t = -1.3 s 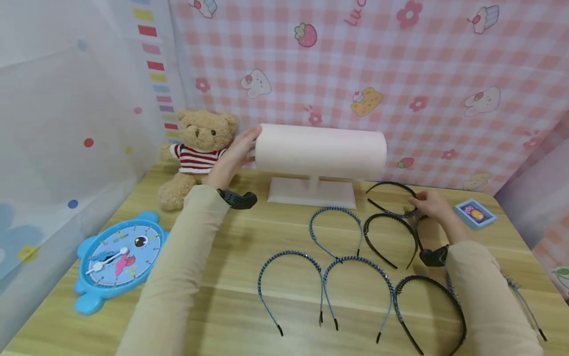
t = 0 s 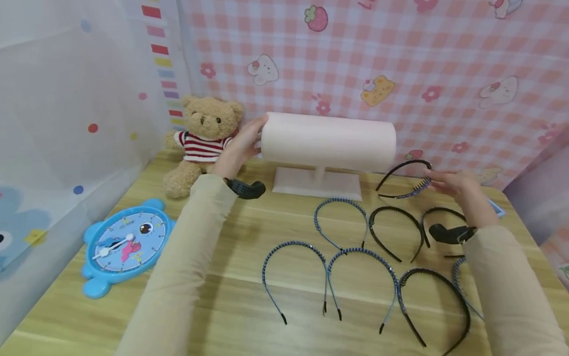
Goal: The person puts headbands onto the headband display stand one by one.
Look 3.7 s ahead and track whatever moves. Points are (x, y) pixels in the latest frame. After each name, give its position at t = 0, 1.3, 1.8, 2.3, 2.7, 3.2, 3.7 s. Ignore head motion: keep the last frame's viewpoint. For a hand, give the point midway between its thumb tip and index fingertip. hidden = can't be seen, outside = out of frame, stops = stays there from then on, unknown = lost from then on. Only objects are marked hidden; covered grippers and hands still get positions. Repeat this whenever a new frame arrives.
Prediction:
black headband with blue rhinestones: (406, 179) (390, 148) (390, 148) (383, 145) (372, 143) (345, 141) hidden
right hand: (412, 166) (390, 133) (385, 144) (376, 143) (363, 144) (338, 138) unknown

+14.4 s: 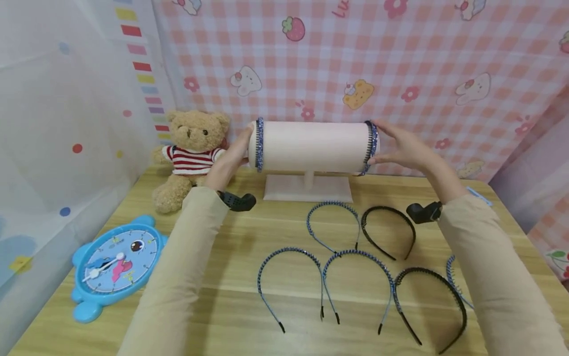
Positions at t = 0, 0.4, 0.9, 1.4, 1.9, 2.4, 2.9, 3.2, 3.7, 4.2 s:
black headband with blue rhinestones: (372, 147) (358, 147) (336, 145) (308, 146) (286, 147) (274, 146) stops
right hand: (365, 142) (352, 143) (330, 141) (303, 140) (283, 140) (269, 141) (273, 141) (316, 132) (300, 136) (267, 141)

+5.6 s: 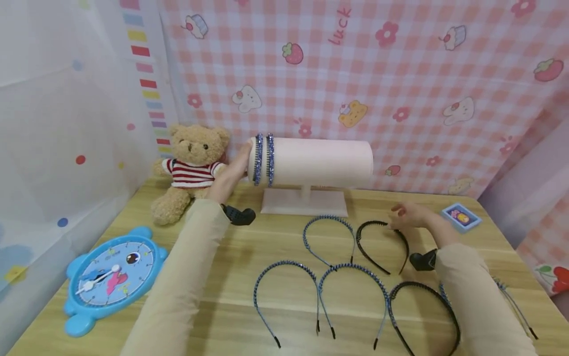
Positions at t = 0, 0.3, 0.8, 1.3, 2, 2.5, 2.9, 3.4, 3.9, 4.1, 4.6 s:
black toothed headband: (383, 245) (385, 245) (384, 224) (378, 186) (368, 165) (372, 166) (373, 166) (373, 165) (371, 166) (367, 165) (366, 166)
right hand: (381, 215) (387, 225) (393, 208) (382, 182) (364, 166) (369, 157) (367, 160) (366, 160) (363, 159) stops

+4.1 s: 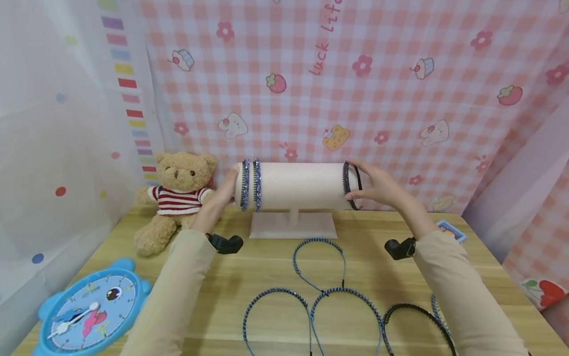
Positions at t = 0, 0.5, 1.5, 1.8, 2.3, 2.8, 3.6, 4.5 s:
black toothed headband: (349, 185) (349, 186) (347, 185) (336, 186) (322, 186) (296, 184) (286, 185) (270, 184)
right hand: (342, 178) (345, 179) (342, 180) (331, 181) (317, 181) (293, 181) (284, 178) (266, 181)

